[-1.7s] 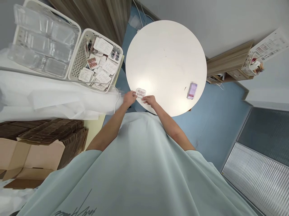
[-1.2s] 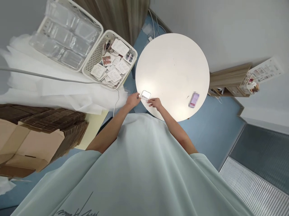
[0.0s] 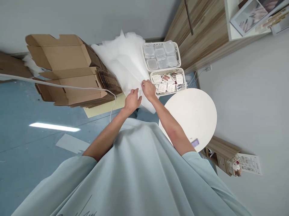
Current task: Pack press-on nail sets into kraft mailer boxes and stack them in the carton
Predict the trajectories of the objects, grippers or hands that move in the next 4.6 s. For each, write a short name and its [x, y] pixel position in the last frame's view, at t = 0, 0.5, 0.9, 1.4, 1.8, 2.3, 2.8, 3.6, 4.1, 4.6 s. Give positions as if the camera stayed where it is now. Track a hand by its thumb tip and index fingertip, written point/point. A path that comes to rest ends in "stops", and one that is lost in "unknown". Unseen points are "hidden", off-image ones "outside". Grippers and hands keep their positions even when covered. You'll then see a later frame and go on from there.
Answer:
white foam wrapping sheet: [137, 84] [153, 88] [173, 113] [180, 132] [179, 134] [179, 131] [182, 133] stops
left hand: [141, 96]/[139, 88] [153, 78]/[144, 70] [183, 111]/[179, 101] [184, 134]/[188, 127] [181, 138]/[186, 133] [188, 132]/[185, 128] [189, 135]/[184, 130] [189, 138]/[185, 132] [187, 138]/[185, 133] [189, 134]/[184, 130]
right hand: [142, 83]/[142, 84] [161, 99]/[159, 100] [173, 127]/[169, 127] [188, 140]/[183, 139] [186, 133]/[181, 132] [188, 130]/[185, 128] [187, 132]/[185, 130] [189, 134]/[187, 132] [191, 135]/[190, 131] [191, 135]/[186, 133]

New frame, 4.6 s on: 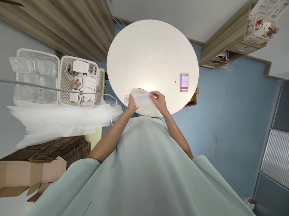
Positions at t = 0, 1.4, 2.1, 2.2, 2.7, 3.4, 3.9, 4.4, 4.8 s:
small clear case of press-on nails: [127, 99] hidden [131, 99] [130, 98] [132, 100] [145, 103] [142, 103] hidden hidden
white foam wrapping sheet: [144, 101] [147, 93] [148, 95] [148, 94] [148, 96] [150, 94] [147, 94] stops
left hand: [147, 94]/[142, 95] [141, 94]/[136, 92] [132, 95]/[131, 90] [131, 99]/[130, 93] [130, 106]/[130, 97] [142, 107]/[146, 99] [142, 101]/[142, 99] [139, 101]/[140, 101] [139, 101]/[139, 102]
right hand: [149, 93]/[149, 94] [161, 88]/[162, 90] [161, 91]/[162, 90] [161, 91]/[162, 90] [160, 96]/[164, 94] [159, 107]/[159, 108] [144, 104]/[145, 107] [142, 105]/[144, 106] [147, 103]/[149, 105]

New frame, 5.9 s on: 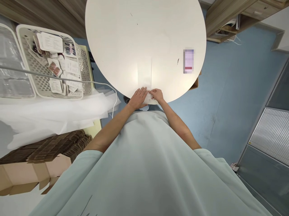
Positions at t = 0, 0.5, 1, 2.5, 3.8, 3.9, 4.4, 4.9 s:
white foam wrapping sheet: [144, 81] [144, 80] [143, 78] [143, 74] [142, 79] [142, 79] [142, 80] [140, 81]
left hand: [148, 103]/[149, 90] [143, 99]/[148, 90] [146, 94]/[146, 88] [147, 90]/[146, 79] [140, 86]/[137, 82] [138, 85]/[136, 82] [136, 85]/[131, 84] [141, 87]/[139, 86]
right hand: [148, 90]/[151, 92] [153, 91]/[151, 90] [151, 93]/[148, 88] [145, 87]/[143, 79] [148, 82]/[148, 82] [148, 82]/[149, 82] [147, 80]/[149, 82] [145, 79]/[146, 75]

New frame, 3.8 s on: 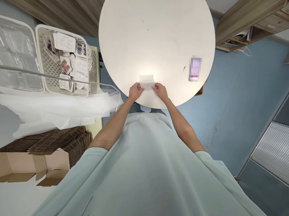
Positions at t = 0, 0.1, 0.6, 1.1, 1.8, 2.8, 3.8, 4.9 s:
white foam wrapping sheet: [147, 83] [147, 83] [147, 83] [145, 84] [128, 85] stops
kraft mailer box: hidden hidden hidden hidden hidden hidden [52, 161] [6, 195]
left hand: [144, 89]/[142, 85] [142, 88]/[141, 85] [140, 88]/[136, 86] [145, 90]/[143, 89] [123, 89]/[121, 85] [92, 128]/[90, 121] [70, 154]/[69, 148] [19, 189]/[15, 178]
right hand: [152, 86]/[152, 86] [153, 86]/[153, 86] [151, 84]/[153, 86] [150, 83]/[151, 79] [133, 87]/[135, 88] [122, 118]/[124, 113] [73, 159]/[74, 154] [61, 160]/[62, 152]

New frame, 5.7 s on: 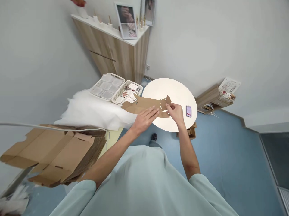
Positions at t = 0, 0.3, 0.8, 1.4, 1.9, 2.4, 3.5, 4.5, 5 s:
kraft mailer box: [147, 106] [167, 101] [171, 108] stops
left hand: [152, 116]/[160, 113] [166, 115]/[172, 114] [167, 120]/[171, 121] [160, 120]/[163, 121] [161, 120]/[162, 120] [160, 118]/[160, 117] [162, 116]/[161, 116] stops
right hand: [166, 104]/[166, 109] [180, 108]/[178, 110] [178, 116]/[179, 118] [180, 113]/[180, 112] [173, 112]/[174, 109] [170, 116]/[171, 109] [170, 120]/[171, 112] [169, 122]/[171, 112] [179, 118]/[179, 118]

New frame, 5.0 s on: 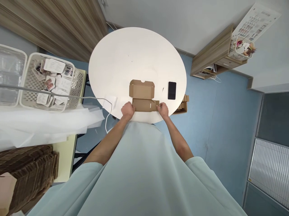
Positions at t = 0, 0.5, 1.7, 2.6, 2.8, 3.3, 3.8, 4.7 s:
white foam wrapping sheet: [109, 103] [109, 103] [110, 102] [112, 101] [127, 96] [164, 92] [162, 91] [143, 103]
left hand: [132, 107]/[132, 107] [133, 107]/[132, 107] [114, 105]/[110, 101] [116, 100]/[111, 97] [128, 96]/[123, 93] [161, 93]/[156, 91] [159, 93]/[152, 92] [143, 103]/[137, 101]
right hand: [158, 105]/[159, 104] [150, 105]/[152, 106] [155, 107]/[155, 110] [154, 109]/[154, 110] [147, 100]/[150, 98] [167, 91]/[167, 88] [170, 91]/[169, 88] [143, 102]/[147, 106]

